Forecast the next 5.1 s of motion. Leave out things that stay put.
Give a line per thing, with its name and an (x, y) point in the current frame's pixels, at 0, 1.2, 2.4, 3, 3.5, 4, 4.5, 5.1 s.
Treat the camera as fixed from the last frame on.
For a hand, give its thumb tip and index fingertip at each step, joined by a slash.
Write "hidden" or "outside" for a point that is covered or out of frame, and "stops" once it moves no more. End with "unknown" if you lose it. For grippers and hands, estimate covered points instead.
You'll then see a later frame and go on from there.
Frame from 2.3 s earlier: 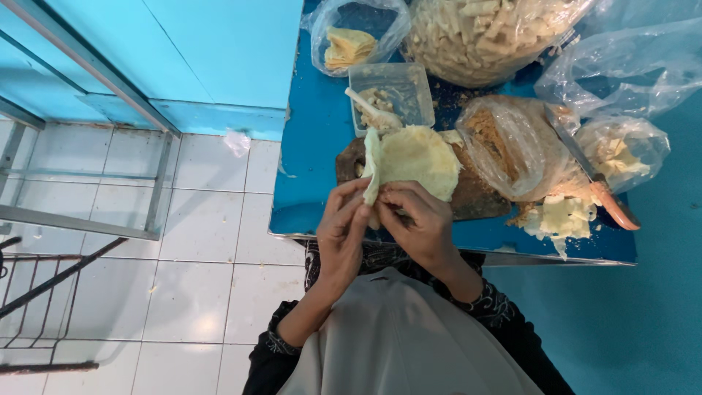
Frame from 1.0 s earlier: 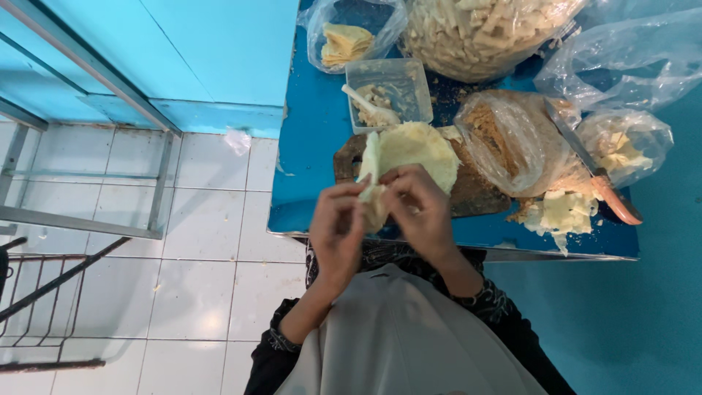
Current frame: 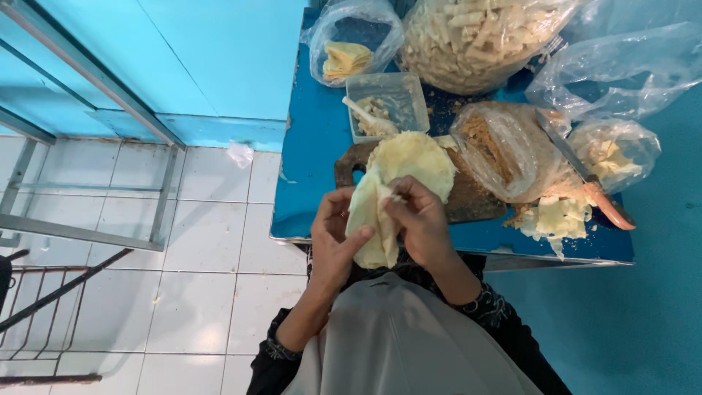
round pale yellow pastry wrapper: (370, 219) (258, 206) (308, 203) (311, 202) (357, 184) (360, 198) (360, 205) (366, 215)
round pale yellow pastry wrapper: hidden (505, 131) (410, 177) (401, 175) (401, 163) stops
left hand: (367, 222)/(357, 199) (218, 219)/(224, 202) (271, 208)/(287, 187) (279, 209)/(296, 188) (342, 198)/(327, 171) (335, 196)/(342, 192) (330, 199)/(336, 197) (342, 224)/(343, 194)
right hand: (388, 200)/(391, 195) (481, 155)/(477, 137) (418, 156)/(417, 141) (408, 157)/(407, 127) (370, 206)/(366, 201) (388, 192)/(391, 185) (383, 191)/(383, 183) (391, 194)/(389, 190)

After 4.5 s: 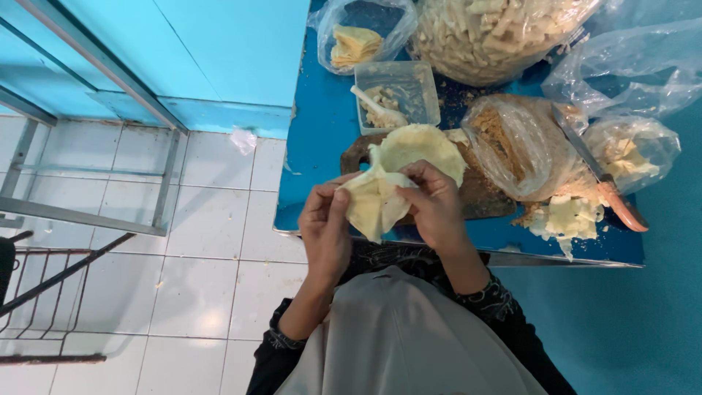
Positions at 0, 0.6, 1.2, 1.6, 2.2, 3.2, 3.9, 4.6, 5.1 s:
round pale yellow pastry wrapper: (372, 200) (379, 210) (357, 203) (244, 210) (276, 210) (383, 180) (394, 207) (382, 237) (282, 218)
round pale yellow pastry wrapper: hidden hidden (405, 202) (534, 134) (412, 166) (421, 165) stops
round pale yellow pastry wrapper: hidden hidden hidden hidden hidden hidden hidden (410, 243) (522, 180)
left hand: (342, 192)/(347, 191) (355, 220)/(356, 188) (331, 196)/(342, 183) (208, 214)/(214, 193) (236, 205)/(248, 187) (378, 217)/(376, 217) (371, 214)/(368, 211) (366, 213)/(367, 210) (257, 200)/(268, 201)
right hand: (396, 186)/(396, 177) (404, 189)/(402, 185) (414, 186)/(395, 171) (531, 141)/(528, 126) (404, 209)/(404, 180) (380, 225)/(394, 218) (415, 197)/(417, 165) (410, 214)/(389, 195) (553, 166)/(535, 148)

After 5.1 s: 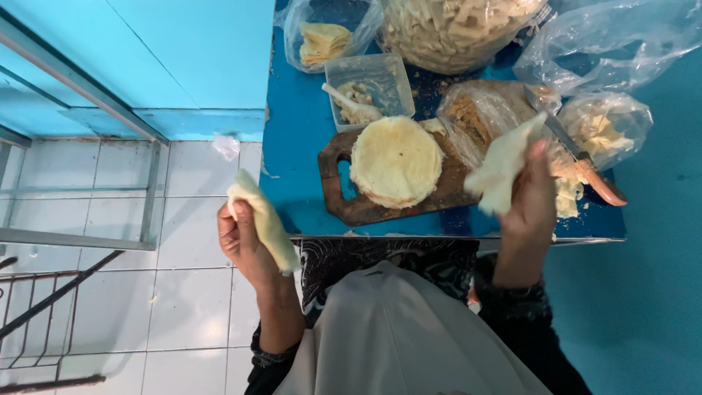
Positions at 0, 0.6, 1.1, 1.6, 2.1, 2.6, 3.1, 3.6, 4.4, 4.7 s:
round pale yellow pastry wrapper: (264, 222) (261, 221) (345, 195) (341, 194) (374, 221) (379, 207) (384, 205) (343, 211) (235, 230) (252, 222)
round pale yellow pastry wrapper: (503, 162) (392, 157) (394, 162) (394, 162) (394, 162) (394, 162) (394, 162) (394, 162) hidden hidden
round pale yellow pastry wrapper: hidden hidden hidden hidden hidden hidden hidden (406, 215) (391, 158) (389, 158)
left hand: (237, 206)/(249, 206) (234, 209)/(244, 206) (324, 191)/(329, 163) (345, 207)/(312, 174) (378, 235)/(366, 220) (379, 229)/(369, 211) (369, 218)/(362, 210) (304, 199)/(311, 193) (200, 225)/(213, 209) (219, 215)/(230, 201)
right hand: (533, 146)/(514, 130) (404, 190)/(395, 182) (366, 251)/(371, 223) (383, 225)/(391, 221) (396, 208)/(391, 208) (396, 211)/(389, 215) (394, 214)/(401, 190) (442, 199)/(414, 184) (401, 188)/(387, 177) (396, 198)/(385, 186)

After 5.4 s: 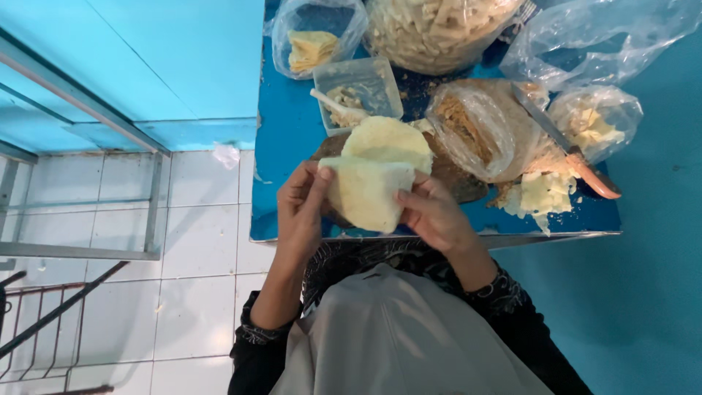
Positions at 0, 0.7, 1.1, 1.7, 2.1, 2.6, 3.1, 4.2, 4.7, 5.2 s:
round pale yellow pastry wrapper: (366, 192) (382, 149) (386, 159) (385, 159) (389, 165) stops
knife with wooden handle: (571, 148) (571, 148) (571, 148) (571, 148) (565, 147) (586, 160) (459, 187) (420, 197) stops
left hand: (327, 170)/(335, 175) (354, 150)/(341, 121) (362, 167)/(355, 136) (382, 184)/(378, 168) (376, 199)/(381, 185) (381, 203)/(381, 191) (391, 204)/(391, 192) (361, 166)/(345, 159) (361, 176)/(371, 143) (357, 177)/(386, 148)
right hand: (399, 192)/(384, 174) (405, 154)/(409, 112) (408, 158)/(414, 121) (417, 153)/(427, 126) (597, 180)/(600, 154) (604, 186)/(608, 176) (467, 213)/(479, 180) (429, 226)/(428, 193) (429, 227)/(422, 196) (427, 225)/(421, 193)

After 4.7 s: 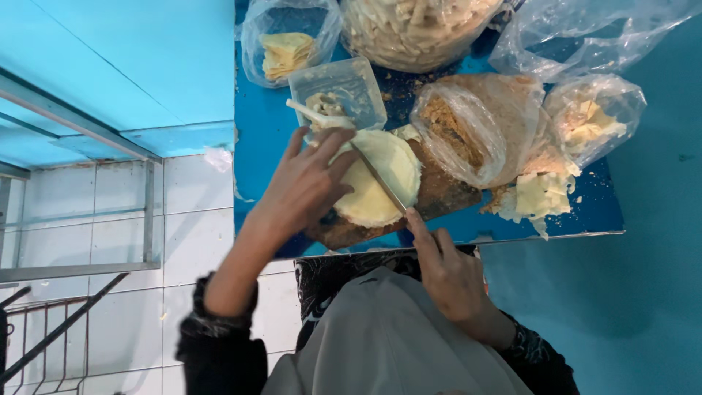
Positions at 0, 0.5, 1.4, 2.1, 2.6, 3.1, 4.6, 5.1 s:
knife with wooden handle: (405, 210) (405, 209) (410, 205) (404, 208) (407, 216) (407, 221) (418, 239) (431, 253)
left hand: (343, 192)/(350, 156) (340, 190)/(370, 157) (324, 159)/(361, 122) (342, 200)/(378, 172) (342, 200)/(377, 173) (344, 209)/(376, 188) (361, 225)/(391, 195) (361, 219)/(388, 191)
right hand: (421, 243)/(411, 212) (418, 242)/(409, 209) (423, 238)/(419, 203) (415, 243)/(407, 207) (419, 248)/(412, 214) (420, 257)/(414, 223) (437, 275)/(425, 246) (445, 282)/(435, 256)

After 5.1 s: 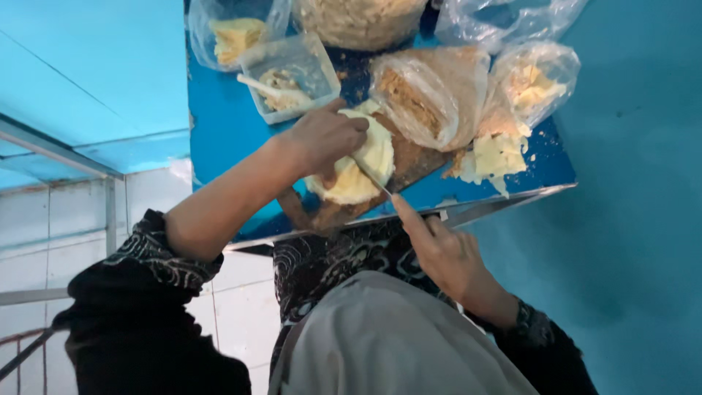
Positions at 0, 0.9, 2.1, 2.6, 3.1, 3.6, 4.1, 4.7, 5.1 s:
knife with wooden handle: (389, 195) (387, 188) (406, 210) (427, 185) (424, 202) (406, 183) (397, 179) (404, 176) (405, 178)
left hand: (321, 181)/(346, 150) (328, 185)/(355, 146) (330, 197)/(363, 151) (328, 197)/(360, 151) (330, 189)/(373, 132) (333, 187)/(387, 109) (332, 182)/(387, 118) (343, 201)/(356, 164) (360, 205)/(349, 160)
right hand: (407, 226)/(393, 195) (411, 226)/(393, 192) (428, 244)/(411, 213) (460, 213)/(439, 184) (457, 234)/(439, 197) (427, 214)/(415, 179) (416, 206)/(404, 172) (422, 200)/(410, 166) (422, 201)/(411, 168)

